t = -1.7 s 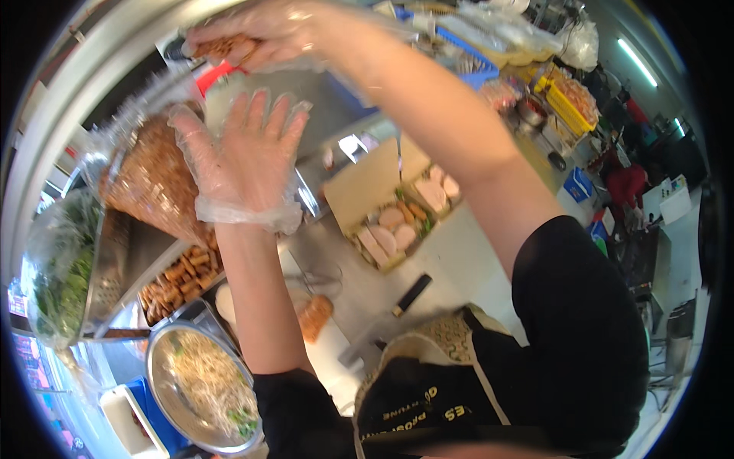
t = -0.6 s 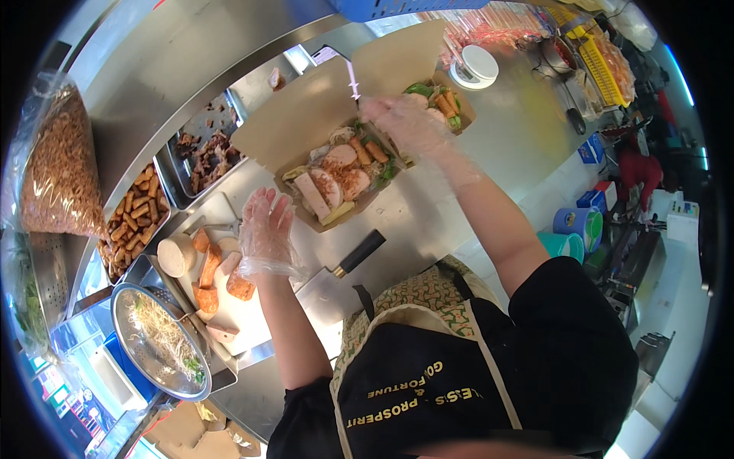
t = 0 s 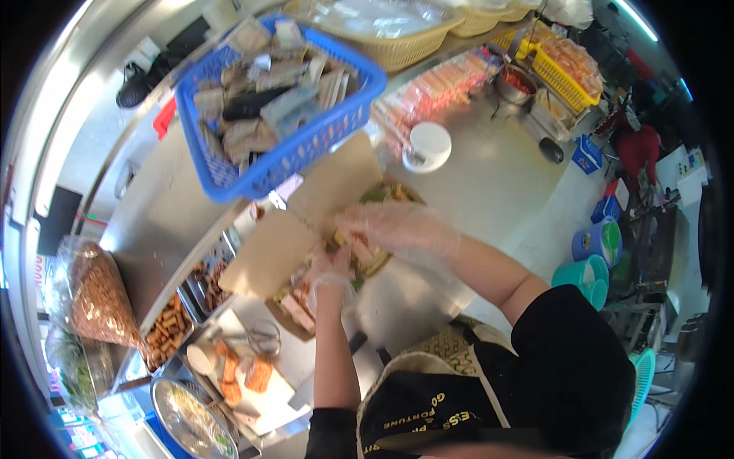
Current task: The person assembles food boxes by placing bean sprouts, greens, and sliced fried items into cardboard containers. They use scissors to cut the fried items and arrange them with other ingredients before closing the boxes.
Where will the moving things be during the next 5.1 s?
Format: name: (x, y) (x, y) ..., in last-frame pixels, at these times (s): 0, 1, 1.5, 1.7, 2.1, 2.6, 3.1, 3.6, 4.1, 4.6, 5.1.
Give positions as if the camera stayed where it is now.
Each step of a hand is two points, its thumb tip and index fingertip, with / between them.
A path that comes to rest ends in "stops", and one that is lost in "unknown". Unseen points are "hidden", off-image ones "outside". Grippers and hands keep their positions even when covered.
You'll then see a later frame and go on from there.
cardboard box with sliced pork roll: (296, 287) (342, 242) (429, 174) (434, 174) stops
cardboard box with sliced pork roll: (365, 218) (428, 202) (481, 145) (489, 146) stops
left hand: (348, 249)/(329, 245) (401, 237)/(387, 234) (469, 169)/(460, 164) (459, 168)/(444, 158) (507, 249)/(499, 235) (585, 278)/(580, 272) (579, 236)/(576, 232) (514, 217)/(509, 215) (489, 274)/(484, 273) (484, 276)/(480, 271) (506, 259)/(503, 251)
right hand: (358, 226)/(354, 219) (480, 195)/(482, 194) (514, 160)/(515, 159) (504, 202)/(504, 199) (523, 248)/(523, 246) (595, 274)/(590, 273) (604, 252)/(600, 253) (593, 239)/(590, 242) (586, 239)/(586, 240) (568, 230)/(567, 233) (587, 237)/(585, 237)

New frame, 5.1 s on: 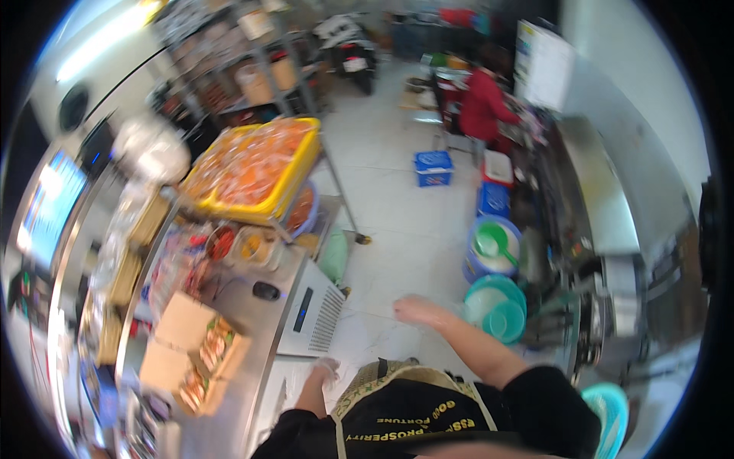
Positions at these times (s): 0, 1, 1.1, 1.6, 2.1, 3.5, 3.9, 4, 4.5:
white paper order receipt: hidden (67, 330) (67, 330) (67, 330) (72, 336) stops
left hand: (338, 376)/(336, 369) outside outside outside outside (272, 441)/(269, 438) outside outside outside
right hand: (397, 317)/(400, 314) (225, 403)/(229, 401) (215, 423)/(218, 420) (97, 337)/(87, 318) (91, 338)/(86, 327) (89, 350)/(83, 344) (93, 346)/(88, 339) (95, 343)/(92, 337) (94, 345)/(87, 342)

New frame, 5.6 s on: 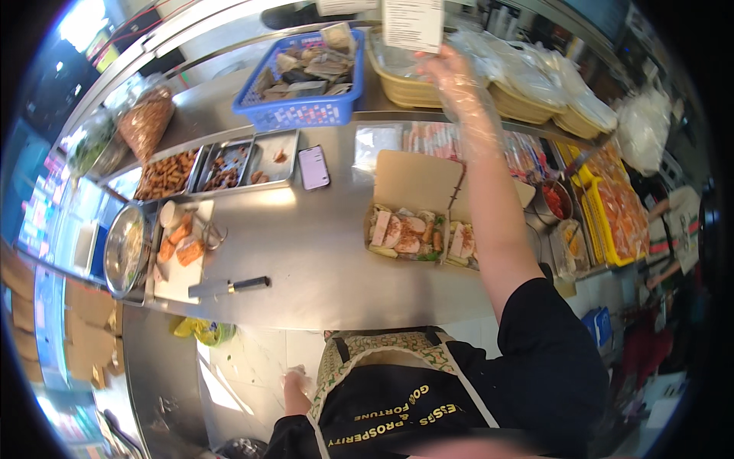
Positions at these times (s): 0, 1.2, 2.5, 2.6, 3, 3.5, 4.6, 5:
cardboard box with yellow rice rolls: hidden (98, 327) (104, 337) (102, 341) (101, 336) (118, 376) (118, 372) (116, 398)
cardboard box with yellow rice rolls: hidden hidden (98, 312) (98, 312) (98, 312) (98, 312) (119, 332) (118, 364)
left hand: (307, 380)/(301, 372) (168, 398)/(170, 399) (117, 398)/(122, 404) (120, 390)/(127, 391) (120, 352)/(119, 344) (130, 395)/(136, 403) (130, 346)/(132, 347) (132, 379)/(133, 380)
right hand: (425, 61)/(417, 55) (147, 308)/(148, 305) (125, 352)/(125, 347) (122, 354)/(123, 349) (124, 354)/(120, 348) (100, 348)/(102, 345) (101, 316)/(101, 313) (107, 314)/(107, 312)

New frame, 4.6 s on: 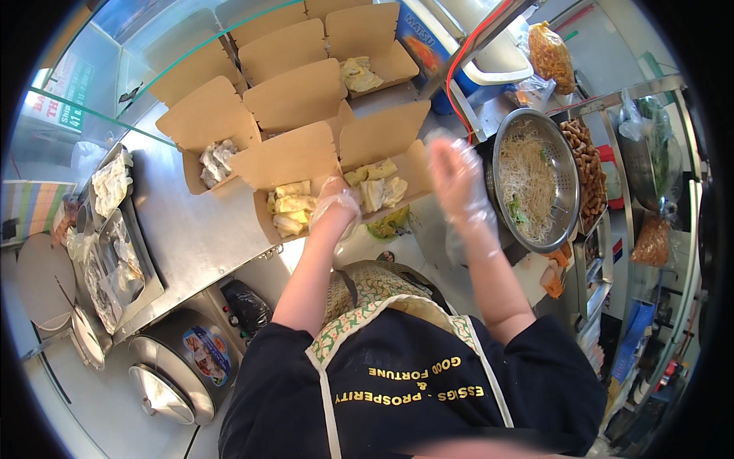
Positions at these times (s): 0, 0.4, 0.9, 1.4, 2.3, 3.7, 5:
cardboard box with yellow rice rolls: (292, 195) (237, 227) (225, 220) (222, 221) (331, 241) (576, 310) (578, 313)
cardboard box with yellow rice rolls: (384, 172) (324, 202) (309, 187) (313, 189) (427, 255) (576, 348) (577, 344)
cardboard box with yellow rice rolls: (369, 63) (371, 66) (399, 123) (406, 142) (523, 275) (574, 341) (574, 366)
left hand: (353, 186)/(342, 177) (290, 213)/(279, 205) (277, 201)/(269, 203) (283, 207)/(275, 211) (357, 267)/(347, 253) (566, 332)/(561, 328) (495, 199)/(507, 170)
right hand: (429, 155)/(430, 148) (371, 105)/(366, 97) (394, 166)/(391, 163) (386, 184)/(390, 175) (483, 293)/(488, 279) (561, 355)/(562, 351) (555, 275)/(558, 265)

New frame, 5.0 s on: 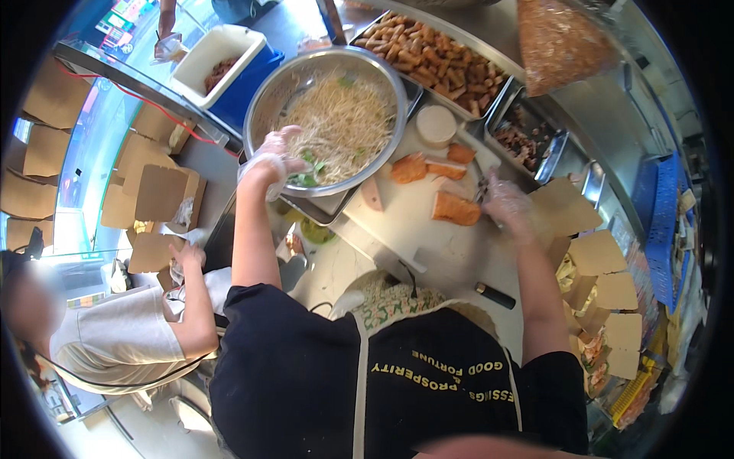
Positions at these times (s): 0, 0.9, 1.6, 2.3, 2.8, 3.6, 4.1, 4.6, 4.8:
metal scissors: (483, 186) (505, 193) (480, 237) (391, 202) (349, 174) (541, 323) (533, 284) (536, 280) (547, 268)
handful of bean sprouts and herbs: (304, 170) (323, 164) (322, 124) (311, 112) (287, 91) (540, 229) (546, 237) stops
left hand: (301, 163)/(299, 130) (318, 183)/(320, 155) (330, 137)/(335, 126) (316, 141)/(325, 118) (295, 100)/(295, 87) (532, 239)/(528, 225) (520, 238)/(533, 210) (535, 201)/(549, 185) outside
right hand: (490, 189)/(494, 174) (500, 223)/(507, 194) (471, 253)/(478, 221) (383, 203)/(378, 217) (363, 137)/(333, 176) (547, 320)/(525, 325) (548, 269)/(522, 284) (550, 267)/(523, 277) (556, 270)/(528, 271)

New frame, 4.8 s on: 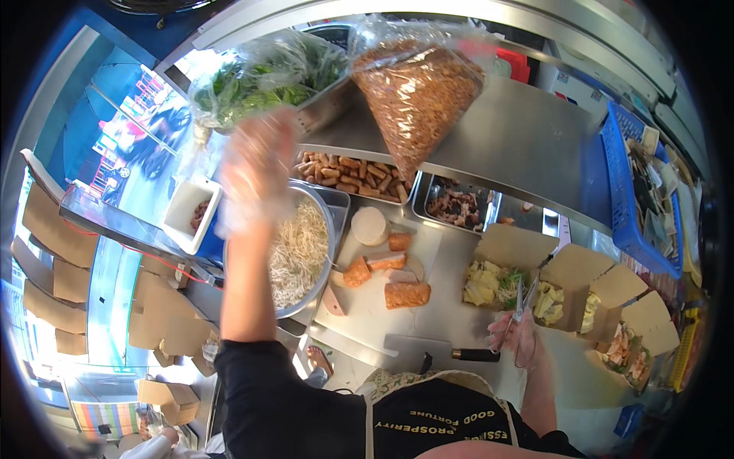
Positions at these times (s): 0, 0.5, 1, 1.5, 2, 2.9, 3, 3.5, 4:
metal scissors: (520, 312) (455, 318) (473, 316) (367, 270) (268, 243) (282, 255) (278, 263) (291, 257) (364, 282)
bunch of green herbs: hidden hidden hidden (167, 124) (235, 256) (256, 262) (266, 261) (275, 286) (275, 286)
left hand: (291, 136)/(294, 122) (270, 62)/(268, 57) (258, 59)/(252, 56) (176, 116)/(170, 118) (238, 258)/(234, 256) (266, 267)/(256, 254) (272, 269)/(259, 250) (270, 265)/(267, 238) (270, 251)/(269, 236)
right hand: (530, 309)/(504, 321) (463, 314)/(445, 324) (479, 313)/(459, 323) (361, 287)/(369, 292) (266, 251)/(284, 266) (275, 269)/(295, 258) (279, 273)/(294, 261) (299, 273)/(313, 258) (357, 300)/(378, 287)

